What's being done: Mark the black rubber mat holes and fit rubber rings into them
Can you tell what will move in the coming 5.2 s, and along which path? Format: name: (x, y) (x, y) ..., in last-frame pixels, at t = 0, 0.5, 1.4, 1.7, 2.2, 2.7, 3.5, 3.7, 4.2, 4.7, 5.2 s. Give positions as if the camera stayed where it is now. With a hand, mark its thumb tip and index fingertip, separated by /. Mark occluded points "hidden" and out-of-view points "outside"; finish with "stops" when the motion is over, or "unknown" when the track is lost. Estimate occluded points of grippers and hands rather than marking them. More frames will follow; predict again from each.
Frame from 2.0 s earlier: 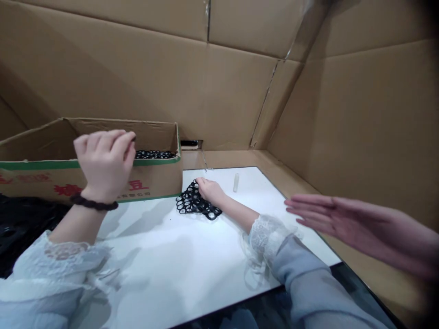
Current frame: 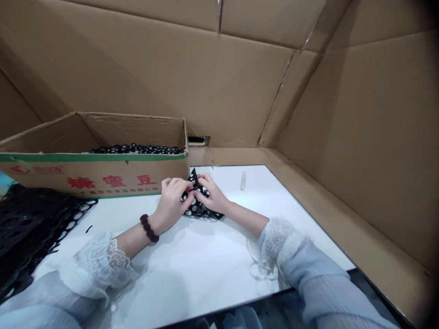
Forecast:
black perforated rubber sheet: (198, 201) (192, 200) (201, 196) (197, 203) (198, 204) (185, 192) (186, 171) (189, 171) (195, 175) (203, 195) (155, 216)
left hand: (192, 192)/(192, 193) (157, 157)/(157, 153) (196, 181)/(194, 184) (148, 147)/(147, 144) (189, 172)/(187, 165) (165, 155)/(173, 150) (157, 145)/(151, 139) (159, 147)/(154, 142) (165, 167)/(171, 162) (185, 200)/(178, 190) (153, 197)/(159, 190)
right hand: (196, 191)/(193, 187) (196, 193)/(194, 193) (199, 180)/(201, 182) (202, 183)/(202, 187) (197, 187)/(196, 186) (187, 214)/(193, 185) (218, 187)/(215, 184) (220, 186)/(218, 184) (227, 183)/(229, 184) (221, 186)/(225, 187) (217, 194)/(219, 192)

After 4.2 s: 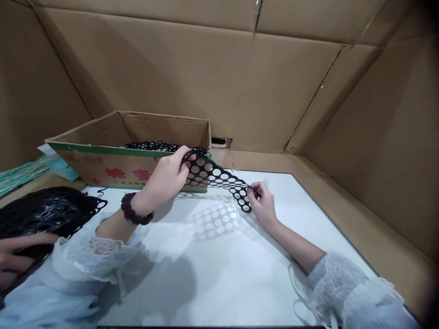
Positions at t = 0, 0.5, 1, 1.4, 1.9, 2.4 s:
black perforated rubber sheet: (216, 176) (223, 199) (174, 215) (121, 206) (168, 246) (155, 241)
left hand: (188, 165)/(194, 161) (204, 201)/(198, 191) (174, 194)/(180, 188) (119, 189)/(122, 178) (167, 248)/(175, 233) (140, 237)/(138, 228)
right hand: (250, 189)/(251, 191) (242, 192)/(247, 193) (237, 199)/(239, 198) stops

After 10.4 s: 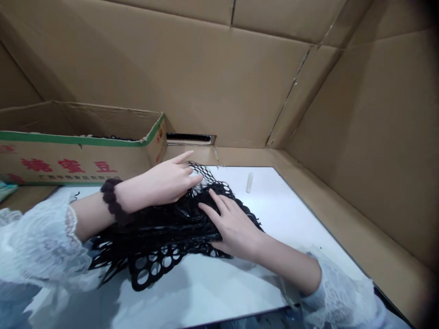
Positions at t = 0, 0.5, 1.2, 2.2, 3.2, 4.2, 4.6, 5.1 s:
thick stack of black perforated rubber sheets: (180, 230) (175, 231) (168, 236) (175, 247) stops
thin bunch of black perforated rubber sheets: hidden hidden (186, 191) (192, 178) (180, 166) (171, 162) (181, 160) (175, 173)
left hand: (186, 184)/(189, 187) (155, 177)/(171, 177) (174, 195)/(181, 186) (182, 191)/(190, 183) (148, 206)/(150, 204) (141, 204)/(144, 197) (167, 191)/(165, 171) (146, 172)/(144, 172)
right hand: (211, 240)/(202, 204) (211, 236)/(197, 201) (202, 251)/(200, 194) (199, 167)/(197, 165) (204, 157)/(206, 158) (186, 145)/(189, 147) (187, 148)/(190, 154) (198, 167)/(205, 160)

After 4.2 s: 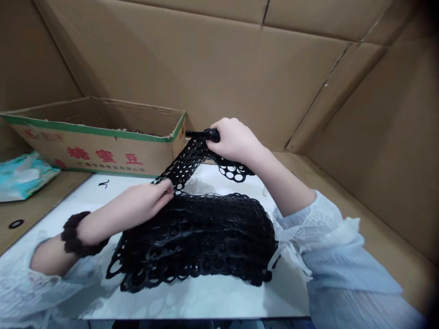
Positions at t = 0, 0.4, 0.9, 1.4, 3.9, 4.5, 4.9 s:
thin bunch of black perforated rubber sheets: (196, 157) (206, 155) (198, 168) (203, 180) (207, 189) stops
left hand: (167, 194)/(169, 188) (190, 184)/(188, 165) (172, 165)/(169, 165) (179, 175)/(180, 172) unknown
right hand: (212, 142)/(214, 143) (214, 144)/(216, 150) (221, 164)/(226, 157) (230, 175)/(231, 172) (250, 179)/(247, 179) stops

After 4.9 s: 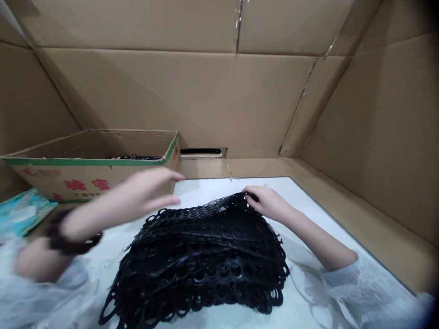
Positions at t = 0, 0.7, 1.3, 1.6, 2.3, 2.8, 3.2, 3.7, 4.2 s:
thin bunch of black perforated rubber sheets: (204, 210) (211, 210) (208, 213) (207, 221) (207, 218) (206, 219) (207, 221) (207, 220) (200, 219)
right hand: (248, 197)/(243, 198) (243, 195)/(242, 197) (253, 211)/(249, 212) (253, 232)/(248, 224) (250, 214)/(249, 221) (245, 254)/(239, 216) (240, 229)/(229, 218) (238, 219)/(231, 220) (227, 217)/(220, 221)

